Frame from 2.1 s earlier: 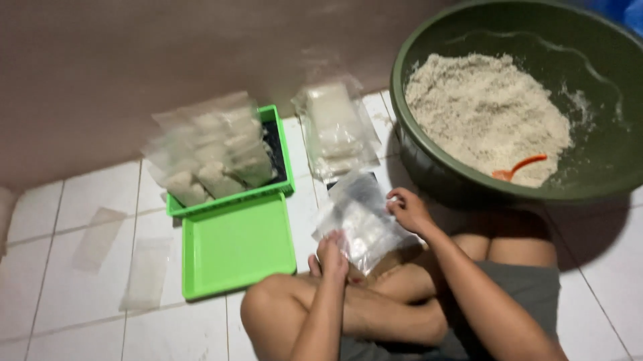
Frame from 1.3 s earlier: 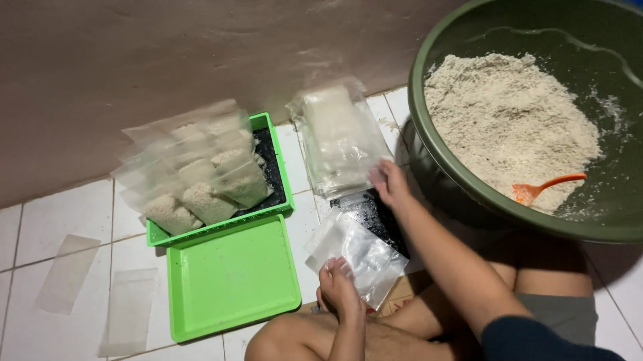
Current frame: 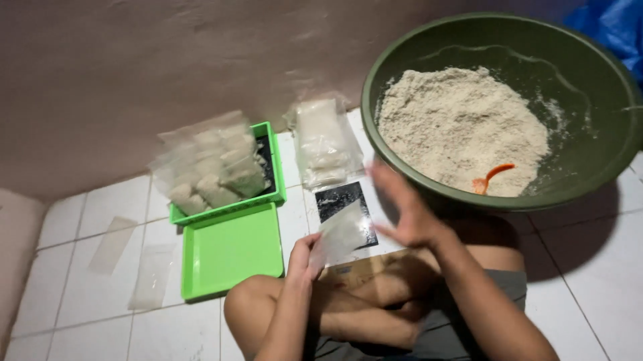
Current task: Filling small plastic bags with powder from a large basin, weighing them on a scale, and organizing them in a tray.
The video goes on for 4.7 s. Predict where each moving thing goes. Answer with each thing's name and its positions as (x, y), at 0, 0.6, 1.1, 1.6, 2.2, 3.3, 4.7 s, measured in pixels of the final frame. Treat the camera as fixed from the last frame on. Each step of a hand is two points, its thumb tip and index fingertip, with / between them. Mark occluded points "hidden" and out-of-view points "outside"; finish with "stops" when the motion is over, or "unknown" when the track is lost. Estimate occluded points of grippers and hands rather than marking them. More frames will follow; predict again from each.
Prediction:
small clear plastic pouch: (340, 235) (340, 234) (336, 228) (331, 231) (331, 243) (413, 130) (387, 124)
orange plastic scoop: (487, 179) (487, 179) (487, 179) (487, 179) (487, 179) (462, 208) (403, 124)
left hand: (318, 238)/(322, 239) (318, 236)/(321, 239) (365, 241)/(299, 215) (363, 233)/(298, 218) (358, 244)/(307, 229) (428, 158)/(403, 101) (425, 125)/(368, 104)
right hand: (375, 221)/(378, 167) (364, 224)/(363, 211) (364, 223)/(359, 219) (356, 240)/(349, 230) (345, 243)/(339, 223) (467, 202)/(467, 199) (425, 126)/(426, 130)

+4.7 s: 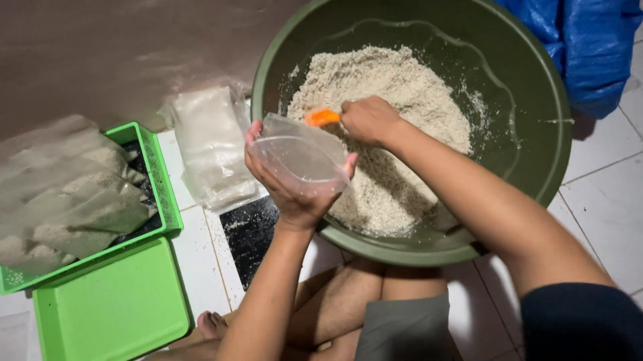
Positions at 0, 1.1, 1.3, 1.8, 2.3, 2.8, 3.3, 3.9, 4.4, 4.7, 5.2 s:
small clear plastic pouch: (299, 157) (304, 156) (304, 157) (303, 158) (305, 152) (329, 151) (339, 152) (344, 145) (343, 153) (343, 148) (332, 142)
orange plastic scoop: (325, 118) (360, 193) (378, 213) (433, 88) (387, 97) (357, 110) (348, 152) (405, 114) (335, 168) (345, 158) (422, 156)
left hand: (355, 149)/(262, 136) (356, 156)/(256, 132) (355, 157)/(255, 131) (351, 155)/(254, 127) (353, 154)/(259, 122) (365, 165)/(287, 118) (374, 173)/(306, 116) (362, 191)/(302, 118) (359, 186)/(301, 115) (358, 183)/(304, 118) (345, 182)/(292, 121)
right hand: (354, 119)/(356, 122) (400, 186)/(402, 189) (393, 214)/(399, 202) (438, 94)/(453, 101) (420, 106)/(430, 112) (382, 124)/(390, 121) (374, 149)/(379, 153) (472, 139)/(466, 125) (388, 193)/(398, 200) (404, 177)/(420, 176) (447, 154)/(451, 145)

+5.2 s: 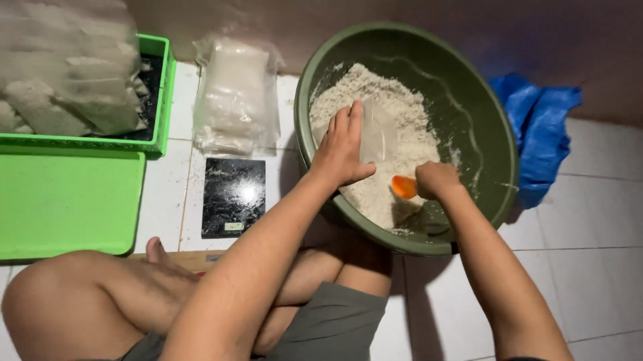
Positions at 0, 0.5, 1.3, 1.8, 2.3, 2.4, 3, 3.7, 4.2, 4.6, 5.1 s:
orange plastic scoop: (405, 187) (385, 209) (422, 140) (427, 127) (439, 160) (436, 153) (386, 131) (408, 122) (387, 128) (402, 118) (376, 141)
left hand: (369, 168)/(354, 104) (365, 166)/(348, 104) (371, 177)/(358, 99) (371, 169)/(357, 101) (365, 158)/(342, 96) (364, 158)/(339, 95) (362, 160)/(335, 102) (364, 155)/(340, 89) (362, 155)/(343, 89) (363, 155)/(338, 94) (364, 164)/(337, 101)
right hand: (424, 190)/(426, 187) (405, 204)/(405, 209) (461, 162)/(461, 152) (462, 154)/(463, 155) (456, 164)/(461, 167) (453, 160)/(457, 163) (400, 137)/(400, 142) (444, 143)/(438, 139) (422, 148)/(423, 152) (419, 131)/(424, 137) (391, 148)/(390, 154)

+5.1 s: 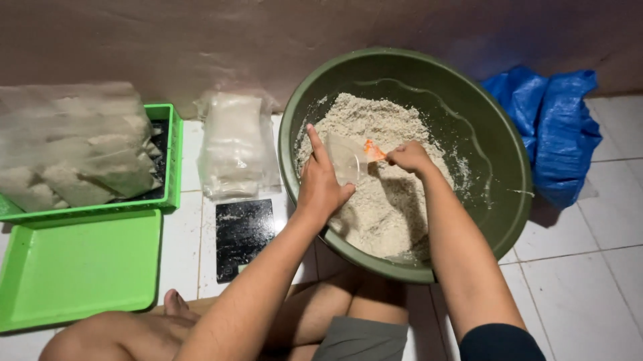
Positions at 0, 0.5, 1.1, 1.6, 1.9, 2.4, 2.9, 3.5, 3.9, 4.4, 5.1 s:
small clear plastic pouch: (346, 160) (347, 153) (343, 151) (345, 154) (351, 157) (353, 156) (352, 154) (352, 157) (351, 163) (357, 164) (359, 156)
orange plastic scoop: (374, 151) (399, 124) (355, 143) (391, 126) (373, 130) (407, 122) (376, 145) (422, 119) (399, 135) (385, 143) (385, 153)
left hand: (349, 184)/(306, 128) (348, 176)/(302, 119) (346, 175)/(300, 118) (347, 177)/(299, 121) (354, 180)/(305, 125) (352, 178)/(309, 121) (351, 177)/(310, 116) (347, 178)/(307, 123) (355, 187)/(310, 130) (360, 186)/(315, 130) (353, 178)/(320, 120)
right hand: (390, 157)/(391, 163) (434, 143)/(428, 138) (394, 162)/(397, 166) (404, 139)/(411, 142) (379, 142)/(384, 143) (427, 135)/(425, 135) (406, 164)/(406, 161) (443, 145)/(445, 145) (407, 147)/(411, 149) (399, 154)/(400, 156) (414, 174)/(414, 171)

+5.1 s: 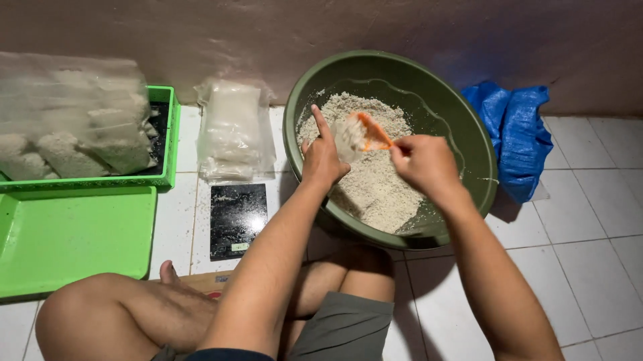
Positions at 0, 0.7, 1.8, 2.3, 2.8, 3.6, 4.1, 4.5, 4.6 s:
orange plastic scoop: (372, 134) (383, 135) (379, 123) (405, 119) (414, 158) (401, 135) (376, 141) (422, 187) (416, 181)
right hand: (396, 151)/(395, 150) (402, 141)/(403, 146) (408, 144)/(406, 140) (429, 146)/(433, 149) (426, 161)/(427, 163) (427, 147)/(425, 145) (406, 158)/(405, 155) (433, 177)/(440, 175) (425, 177)/(430, 174)

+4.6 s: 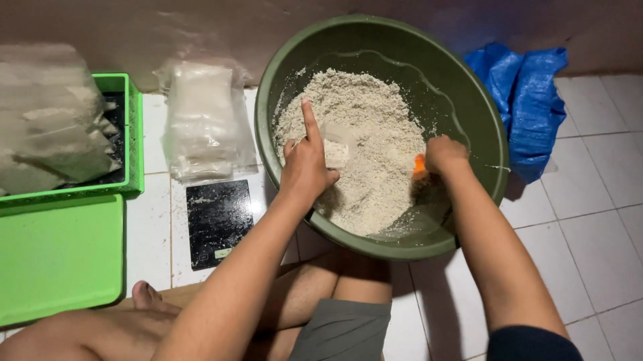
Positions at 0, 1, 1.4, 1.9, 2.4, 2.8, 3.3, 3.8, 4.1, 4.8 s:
small clear plastic pouch: (336, 148) (360, 165) (380, 174) (379, 176) (340, 166) (347, 170) (370, 137) (232, 222) (220, 227) (221, 218)
left hand: (331, 170)/(303, 102) (352, 148)/(346, 129) (367, 167)/(378, 151) (374, 160)/(379, 149) (329, 159)/(322, 167) (336, 156)/(331, 163) (365, 118)/(353, 135) (176, 221)/(180, 219) (182, 240)/(193, 235) (192, 244)/(161, 211)
right hand: (429, 164)/(435, 160) (391, 163)/(388, 162) (422, 178)/(417, 181) (423, 171)/(421, 176) (381, 181)/(373, 174) (389, 177)/(388, 178) (435, 144)/(427, 134) (291, 199)/(273, 199) (247, 221)/(240, 223) (247, 223)/(250, 193)

